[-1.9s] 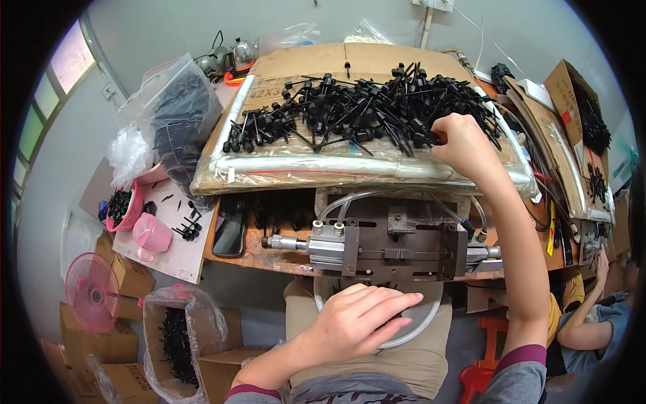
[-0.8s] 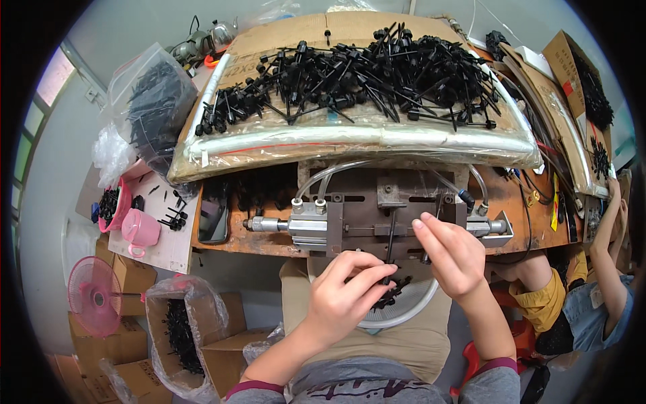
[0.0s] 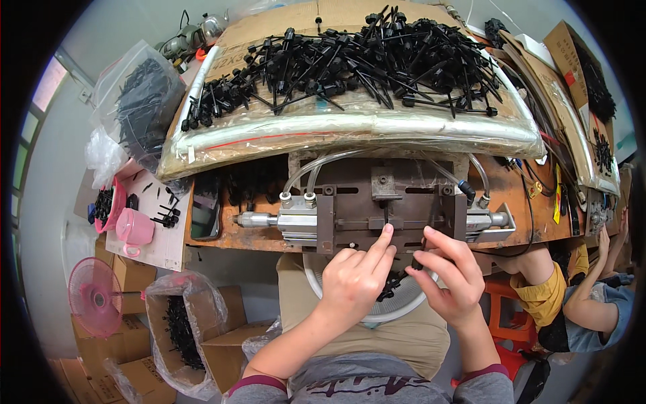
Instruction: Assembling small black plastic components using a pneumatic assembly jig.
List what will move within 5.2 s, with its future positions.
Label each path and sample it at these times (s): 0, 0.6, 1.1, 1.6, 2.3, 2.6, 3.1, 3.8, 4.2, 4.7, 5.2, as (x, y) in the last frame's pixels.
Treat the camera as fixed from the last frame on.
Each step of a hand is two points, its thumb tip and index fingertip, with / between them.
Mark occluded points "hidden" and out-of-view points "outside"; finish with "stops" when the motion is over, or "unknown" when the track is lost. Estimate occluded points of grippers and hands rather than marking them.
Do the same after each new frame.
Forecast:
black plastic wand with cap: (419, 258) (398, 224) (386, 213) (385, 227) hidden hidden hidden hidden hidden hidden hidden
black plastic wand with cap: hidden hidden hidden (389, 126) (379, 215) (386, 211) (387, 213) (386, 215) (387, 212) (385, 229) hidden
black plastic wand with cap: hidden hidden hidden hidden hidden hidden (472, 72) (456, 203) (448, 226) (413, 278) (387, 219)
left hand: (381, 262)/(388, 250) (393, 303)/(393, 280) (418, 104)/(409, 95) (402, 117)/(397, 109) (380, 273)/(381, 259) (385, 266)/(387, 253) (391, 266)/(389, 253) (387, 267)/(387, 255) (389, 266)/(387, 253) (395, 308)/(404, 263) (386, 274)/(387, 260)
right hand: (413, 270)/(422, 255) (401, 273)/(401, 260) (388, 266)/(388, 254) (419, 232)/(428, 220) (407, 101)/(409, 76) (423, 81)/(422, 70) (496, 73)/(480, 67) (508, 205)/(493, 204) (503, 226)/(490, 226) (465, 259)/(451, 260) (466, 254)/(471, 236)

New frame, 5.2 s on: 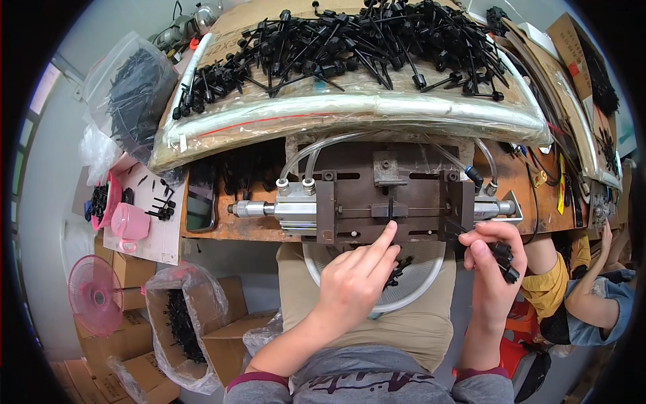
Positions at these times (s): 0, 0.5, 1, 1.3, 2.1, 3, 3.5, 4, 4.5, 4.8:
black plastic wand with cap: (391, 206) (390, 200) (389, 230) hidden hidden hidden hidden hidden hidden hidden
black plastic wand with cap: hidden (466, 259) (425, 273) (418, 272) (392, 203) (391, 218) hidden hidden hidden hidden
black plastic wand with cap: hidden hidden (439, 292) (433, 292) (457, 279) (432, 283) (390, 206) (390, 201) (392, 229) hidden
black plastic wand with cap: hidden hidden hidden hidden hidden (465, 264) (462, 259) (426, 268) (413, 261) (389, 297)
left hand: (390, 265)/(391, 250) (389, 257)/(391, 242) (413, 305)/(417, 277) (410, 298)/(416, 275) (389, 260)/(391, 243) (413, 307)/(418, 284) (389, 266)/(392, 247) (388, 257)/(390, 242) (390, 286)/(392, 263) (368, 261)/(387, 261)
right hand: (474, 244)/(480, 225) (456, 264)/(478, 262) (429, 279)/(420, 262) (424, 280)/(416, 252) (434, 269)/(443, 262) (434, 275)/(437, 265) (420, 283)/(452, 259) (414, 283)/(426, 271) (403, 297)/(412, 281) (394, 337)/(397, 317)

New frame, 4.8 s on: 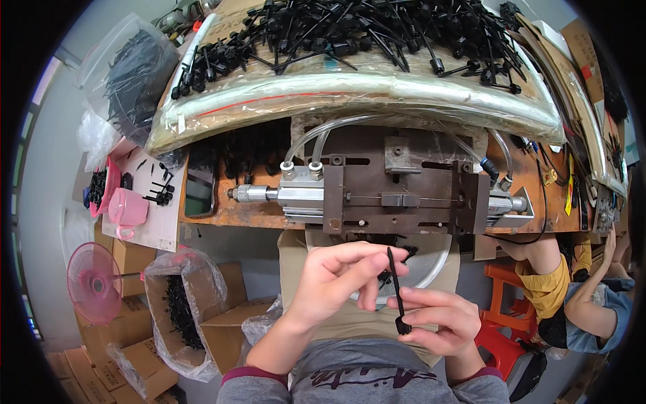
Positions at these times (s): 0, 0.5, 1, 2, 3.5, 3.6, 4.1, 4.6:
black plastic wand with cap: (397, 292) (393, 307) (389, 302) (388, 298) (402, 190) (399, 187) (400, 188) hidden
left hand: (376, 254)/(396, 254) (371, 254)/(388, 261) (370, 250)/(388, 258) (370, 246)/(387, 254) (292, 384)/(281, 368) outside unknown
right hand: (399, 334)/(404, 313) (394, 351)/(401, 333) (389, 342)/(397, 323) (386, 340)/(396, 319) (405, 249)/(408, 236) (404, 249)/(404, 236) (407, 248)/(406, 236) (399, 245)/(419, 220)

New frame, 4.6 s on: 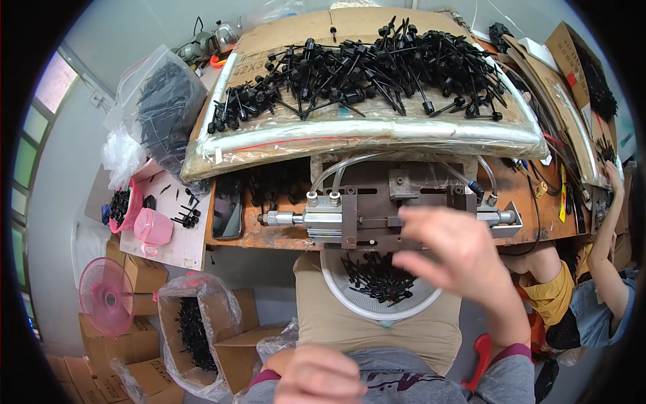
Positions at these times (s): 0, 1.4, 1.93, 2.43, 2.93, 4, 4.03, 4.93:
black plastic wand with cap: hidden (404, 53) (430, 165) (412, 277) (425, 287) (402, 213) (402, 212) hidden
black plastic wand with cap: hidden hidden hidden (420, 238) (430, 226) (436, 245) (436, 245) (420, 292)
black plastic wand with cap: hidden hidden (463, 133) (457, 243) (471, 222) (478, 242) (478, 242) (460, 257)
left hand: outside (378, 316)/(376, 309) (399, 261)/(390, 220) (412, 286)/(421, 265) (411, 327)/(416, 308) (400, 262)/(403, 247) (400, 262)/(403, 246) (407, 333)/(411, 313)
right hand: (402, 255)/(417, 233) (405, 57)/(399, 45) (454, 154)/(448, 133) (441, 250)/(437, 228) (455, 241)/(450, 225) (463, 256)/(455, 240) (463, 256)/(455, 240) (438, 263)/(421, 265)

